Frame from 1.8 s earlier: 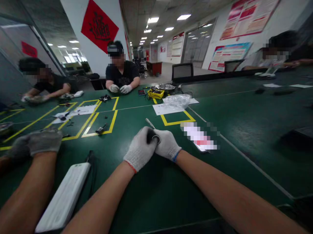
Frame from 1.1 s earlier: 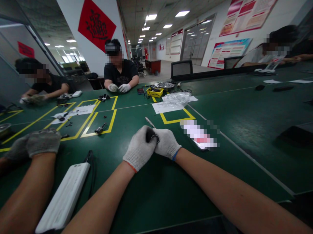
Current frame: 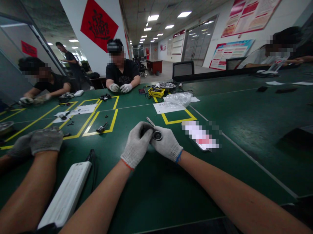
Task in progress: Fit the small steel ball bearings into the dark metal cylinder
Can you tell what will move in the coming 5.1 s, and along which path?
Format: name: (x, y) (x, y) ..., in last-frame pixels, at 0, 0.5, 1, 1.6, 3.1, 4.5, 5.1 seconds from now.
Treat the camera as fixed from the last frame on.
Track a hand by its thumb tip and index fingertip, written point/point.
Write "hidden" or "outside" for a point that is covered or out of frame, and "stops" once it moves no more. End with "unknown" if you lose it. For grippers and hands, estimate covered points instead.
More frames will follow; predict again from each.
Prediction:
left hand: (151, 131)/(153, 131) (155, 141)/(159, 137) (153, 141)/(155, 139) (157, 144)/(157, 142) (153, 142)/(155, 141) (155, 143)/(157, 142) (152, 140)/(155, 138)

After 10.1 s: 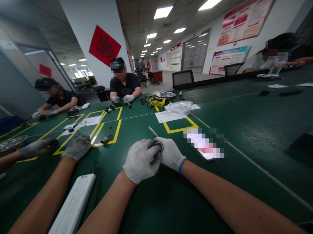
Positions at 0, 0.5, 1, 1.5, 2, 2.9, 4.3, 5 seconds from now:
small steel ball bearings: (152, 159) (152, 159) (150, 159) (150, 158) (150, 157) (149, 153) hidden hidden

